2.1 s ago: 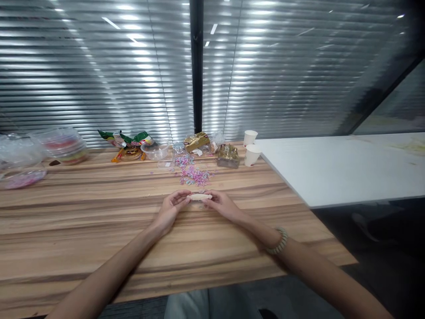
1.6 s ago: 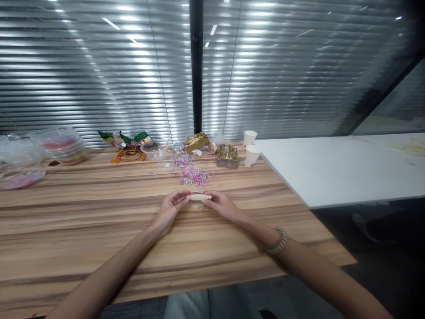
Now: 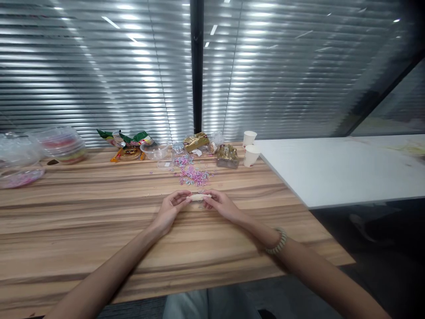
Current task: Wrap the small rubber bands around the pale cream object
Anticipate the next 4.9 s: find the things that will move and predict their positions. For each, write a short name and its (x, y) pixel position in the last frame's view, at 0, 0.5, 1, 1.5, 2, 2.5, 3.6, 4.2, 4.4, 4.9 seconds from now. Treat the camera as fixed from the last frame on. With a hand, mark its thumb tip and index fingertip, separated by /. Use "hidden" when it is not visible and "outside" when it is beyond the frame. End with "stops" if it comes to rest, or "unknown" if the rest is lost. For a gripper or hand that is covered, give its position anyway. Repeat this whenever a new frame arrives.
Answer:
pale cream forked loom tool: hidden hidden hidden hidden (287, 159) (287, 159) (282, 164) (251, 163) (220, 170) (213, 180)
right hand: (204, 197)/(201, 197) (203, 198)/(201, 198) (203, 199)/(200, 198) (203, 198)/(201, 198) (207, 192)/(204, 191) (289, 171)/(289, 168) (288, 168)/(287, 166) (255, 167)/(254, 165) (225, 174)/(222, 172) (215, 184)/(212, 178)

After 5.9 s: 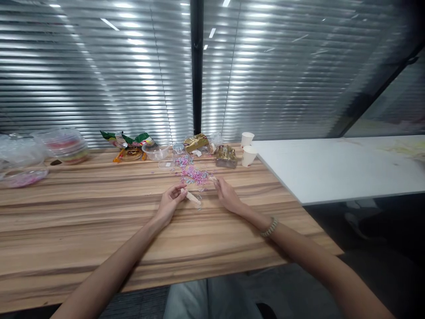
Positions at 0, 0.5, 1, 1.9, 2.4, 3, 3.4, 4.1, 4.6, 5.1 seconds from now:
pale cream elongated stick: (193, 198) (195, 196) (194, 197) (183, 184) (146, 184) hidden hidden hidden hidden hidden
pale cream forked loom tool: (214, 180) (210, 185) (208, 186) (207, 189) (210, 184) (210, 184) (213, 181) (211, 192) (212, 191) (213, 188)
small rubber band: hidden hidden hidden hidden (186, 196) (186, 196) (186, 196) (201, 196) (202, 196) (204, 194)
left hand: (189, 191)/(187, 186) (190, 194)/(187, 188) (189, 191)/(187, 187) (185, 190)/(183, 186) (143, 189)/(142, 185) (141, 192)/(142, 191) (189, 191)/(187, 194) (203, 196)/(203, 195) (201, 198)/(203, 197) (204, 199)/(205, 200)
right hand: (216, 184)/(213, 182) (211, 189)/(208, 182) (210, 191)/(205, 184) (209, 192)/(204, 186) (212, 187)/(206, 182) (212, 187)/(206, 180) (213, 186)/(208, 181) (203, 198)/(204, 201) (205, 195)/(205, 198) (205, 194)/(206, 197)

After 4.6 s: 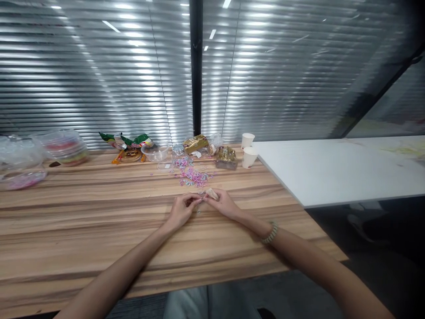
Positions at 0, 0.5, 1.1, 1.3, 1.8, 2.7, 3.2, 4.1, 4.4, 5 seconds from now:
pale cream forked loom tool: (212, 194) (213, 191) (211, 194) (209, 192) (205, 201) (205, 203) (204, 199) (201, 200) (202, 198) (205, 195)
left hand: (201, 200)/(203, 199) (203, 202)/(204, 203) (200, 198)/(205, 195) (197, 196)/(198, 190) (198, 197)/(199, 192) (199, 197)/(199, 198) (199, 198)/(200, 194) (203, 204)/(203, 197) (202, 203)/(204, 200) (204, 205)/(208, 207)
right hand: (204, 198)/(205, 200) (205, 196)/(205, 199) (202, 199)/(202, 200) (207, 191)/(203, 197) (205, 197)/(205, 209) (206, 198)/(200, 209) (203, 200)/(200, 208) (204, 201)/(204, 211) (204, 198)/(203, 206) (206, 193)/(209, 201)

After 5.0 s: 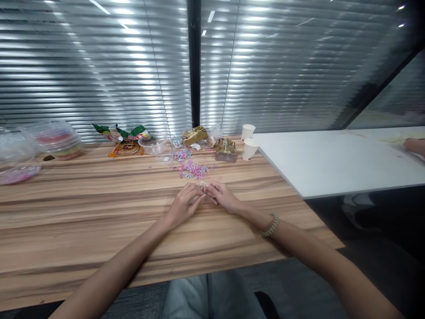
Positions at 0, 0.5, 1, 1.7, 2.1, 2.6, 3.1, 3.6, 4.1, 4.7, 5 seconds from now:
pale cream forked loom tool: (205, 188) (203, 189) (201, 194) (200, 194) (208, 191) (209, 188) (217, 180) (210, 187) (209, 189) (212, 185) (211, 189)
left hand: (204, 197)/(208, 199) (200, 190)/(199, 197) (199, 189)/(198, 192) (194, 186)/(196, 186) (202, 194)/(202, 191) (197, 189)/(197, 185) (194, 191)/(192, 193) (201, 193)/(201, 195) stops
right hand: (206, 185)/(209, 193) (206, 189)/(208, 197) (205, 197)/(203, 200) (204, 197)/(198, 197) (204, 193)/(202, 192) (212, 179)/(209, 184) (213, 179)/(208, 178) (202, 196)/(201, 193) (203, 196)/(204, 197) (205, 194)/(204, 189) (203, 196)/(205, 196)

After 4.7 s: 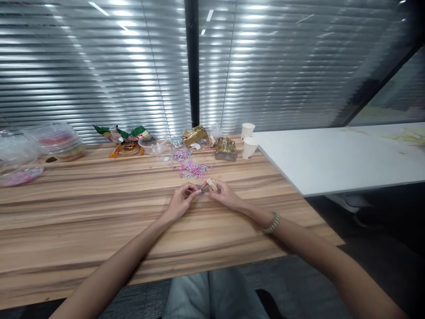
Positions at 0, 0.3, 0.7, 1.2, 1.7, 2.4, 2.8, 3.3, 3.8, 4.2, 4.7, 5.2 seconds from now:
pale cream forked loom tool: (212, 184) (211, 189) (208, 189) (210, 184) (208, 184) (204, 192) (201, 192) (201, 192) (202, 193) (208, 184) (206, 185) (200, 195)
left hand: (200, 192)/(200, 194) (201, 193)/(201, 196) (201, 192)/(199, 195) (202, 194)/(202, 199) (197, 190)/(197, 184) (202, 195)/(203, 193) (199, 192)/(197, 189) (200, 195)/(200, 185) (203, 198)/(204, 191) (201, 192)/(202, 195) (200, 191)/(200, 200) (197, 189)/(198, 193)
right hand: (205, 194)/(204, 189) (203, 196)/(204, 195) (203, 195)/(207, 197) (205, 188)/(207, 192) (206, 188)/(204, 194) (204, 195)/(200, 200) (205, 196)/(200, 197) (206, 194)/(202, 197) (204, 193)/(203, 200) (208, 184)/(211, 191) (207, 186)/(208, 193) (205, 199)/(200, 200)

